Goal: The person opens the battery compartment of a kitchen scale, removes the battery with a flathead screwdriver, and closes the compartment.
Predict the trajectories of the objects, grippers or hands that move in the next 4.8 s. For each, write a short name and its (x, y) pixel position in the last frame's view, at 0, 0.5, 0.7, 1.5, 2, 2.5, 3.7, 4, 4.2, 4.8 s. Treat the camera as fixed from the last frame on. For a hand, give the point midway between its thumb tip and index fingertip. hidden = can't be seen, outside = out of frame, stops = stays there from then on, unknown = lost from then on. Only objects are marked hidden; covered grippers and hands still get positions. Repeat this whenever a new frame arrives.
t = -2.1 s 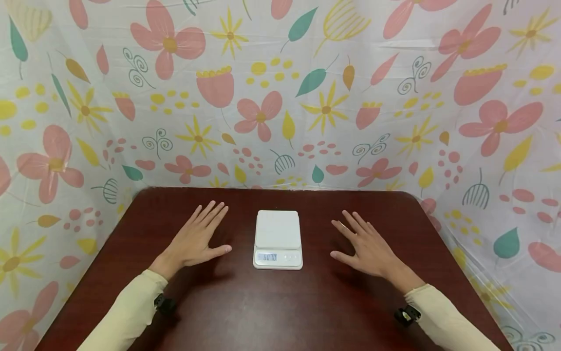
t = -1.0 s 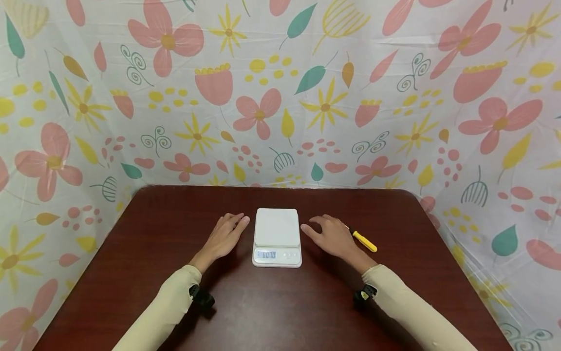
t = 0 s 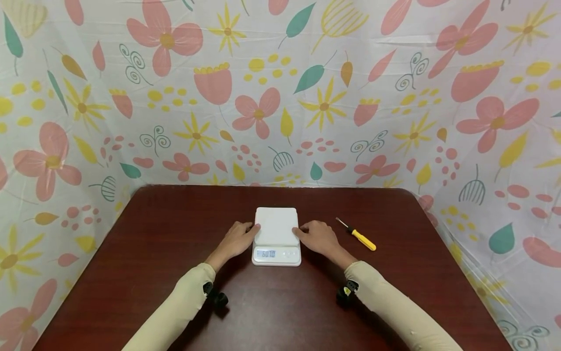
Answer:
white kitchen scale: (276, 236) (276, 236) (277, 237) (278, 235) (278, 233) (277, 228) (279, 213) (280, 212) (279, 213) (278, 221)
right hand: (305, 230) (304, 230) (304, 230) (307, 228) (308, 227) (309, 223) (309, 217) (310, 218) (308, 219) (310, 226)

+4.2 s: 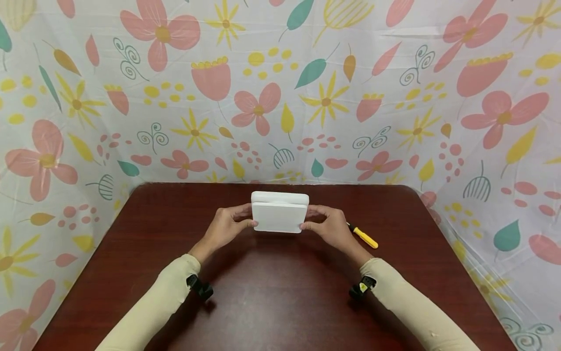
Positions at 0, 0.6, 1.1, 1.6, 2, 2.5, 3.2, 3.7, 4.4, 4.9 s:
white kitchen scale: (280, 212) (279, 220) (278, 227) (279, 231) (279, 234) (278, 237) (277, 240) stops
left hand: (266, 214) (266, 223) (262, 227) (265, 230) (262, 227) (263, 231) (262, 233) (262, 233) (262, 234) (255, 224)
right hand: (310, 217) (311, 224) (311, 230) (314, 230) (312, 231) (311, 236) (309, 238) (310, 240) (312, 241) (319, 239)

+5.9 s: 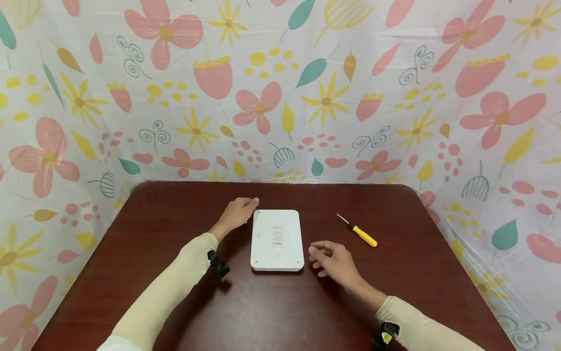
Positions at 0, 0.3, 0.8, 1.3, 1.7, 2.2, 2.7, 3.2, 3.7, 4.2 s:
small white battery cover: (263, 238) (263, 238) (264, 239) (264, 237) (264, 235) (266, 236) (270, 240) (273, 240) stops
left hand: (267, 202) (269, 203) (270, 210) (269, 210) (266, 209) (257, 213) (252, 228) (254, 237) (258, 245) (258, 247)
right hand: (319, 248) (314, 258) (309, 263) (309, 262) (314, 255) (319, 241) (322, 227) (319, 216) (315, 210) (312, 209)

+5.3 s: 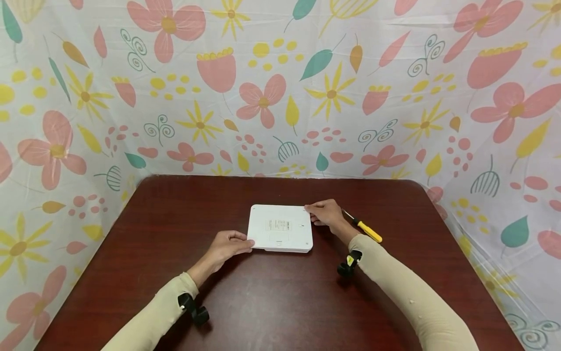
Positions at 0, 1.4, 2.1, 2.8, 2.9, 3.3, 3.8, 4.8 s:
small white battery cover: (279, 238) (278, 238) (278, 238) (276, 238) (276, 238) (276, 238) (276, 235) (289, 225)
left hand: (260, 242) (262, 227) stops
right hand: (315, 208) (325, 219) (289, 238) (287, 241) (287, 241) (289, 242) (289, 241) (298, 224)

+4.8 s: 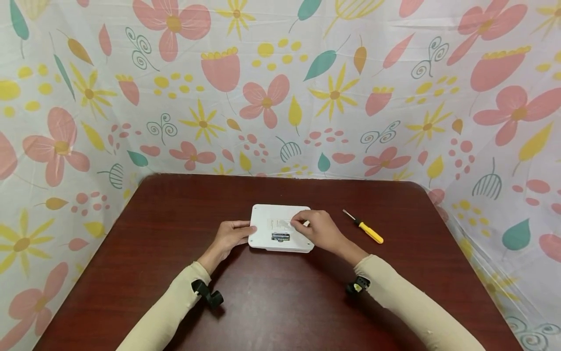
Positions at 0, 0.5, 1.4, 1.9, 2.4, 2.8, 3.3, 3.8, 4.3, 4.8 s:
small white battery cover: (291, 225) (322, 209) (372, 204) (379, 213) stops
right hand: (300, 224) (336, 207) (387, 202) (393, 211) (394, 216) (396, 216) (396, 210) (376, 223) (373, 232) (374, 232)

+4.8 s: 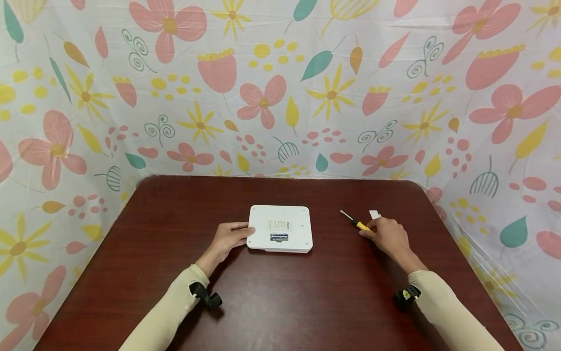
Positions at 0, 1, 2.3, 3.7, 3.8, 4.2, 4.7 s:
yellow-handled flathead screwdriver: (361, 226) (348, 216) (309, 226) (291, 228) stops
right hand: (372, 231) (359, 220) (324, 229) (304, 224) stops

